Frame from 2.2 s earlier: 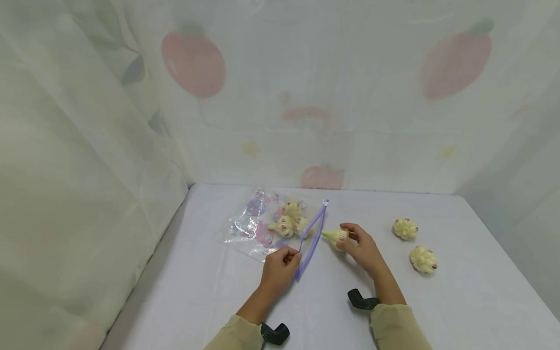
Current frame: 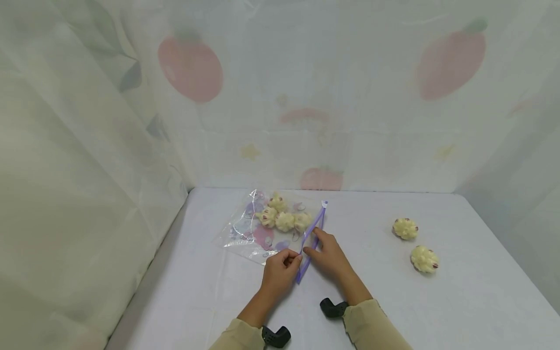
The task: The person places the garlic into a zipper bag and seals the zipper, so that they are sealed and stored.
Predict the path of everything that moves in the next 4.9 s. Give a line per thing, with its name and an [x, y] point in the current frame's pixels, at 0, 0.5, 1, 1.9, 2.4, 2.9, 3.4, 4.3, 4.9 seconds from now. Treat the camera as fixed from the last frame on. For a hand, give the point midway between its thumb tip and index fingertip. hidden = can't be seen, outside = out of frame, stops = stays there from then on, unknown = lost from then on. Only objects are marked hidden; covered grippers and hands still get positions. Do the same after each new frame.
garlic bulb: [405, 229] [405, 229] hidden hidden [381, 230] [373, 232] [371, 231] [366, 231] [362, 228]
right hand: [303, 239] [316, 232] [380, 219] [384, 225] [372, 229] [367, 228] [364, 225] [357, 227] [355, 226]

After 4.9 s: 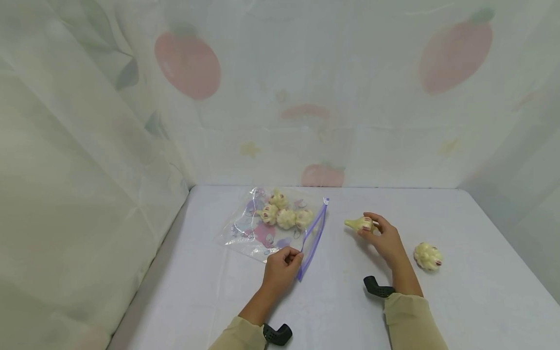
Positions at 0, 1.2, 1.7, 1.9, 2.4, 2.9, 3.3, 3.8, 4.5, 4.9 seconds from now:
garlic bulb: [364, 226] [351, 228] [346, 231] [342, 233] [340, 237] [337, 240] [325, 239] [315, 240] [302, 235] [294, 234]
right hand: [356, 223] [347, 223] [338, 233] [333, 235] [328, 240] [324, 241] [316, 239] [307, 240] [306, 241] [303, 245]

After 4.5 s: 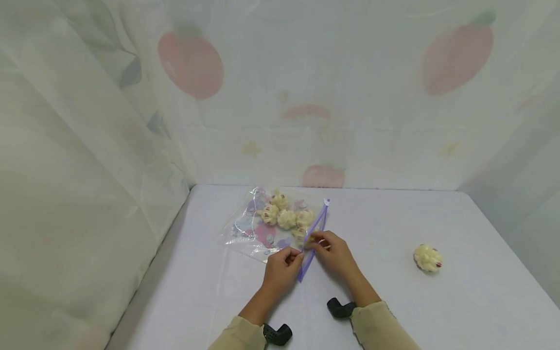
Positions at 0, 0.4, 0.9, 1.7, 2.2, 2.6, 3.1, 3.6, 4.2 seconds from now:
garlic bulb: [427, 258] [427, 258] [427, 258] [427, 258] [415, 249] [394, 239] [379, 234] [374, 235] [368, 234]
right hand: [307, 242] [303, 245] [329, 232] [417, 236] [403, 244] [382, 235] [366, 232] [362, 232] [359, 229]

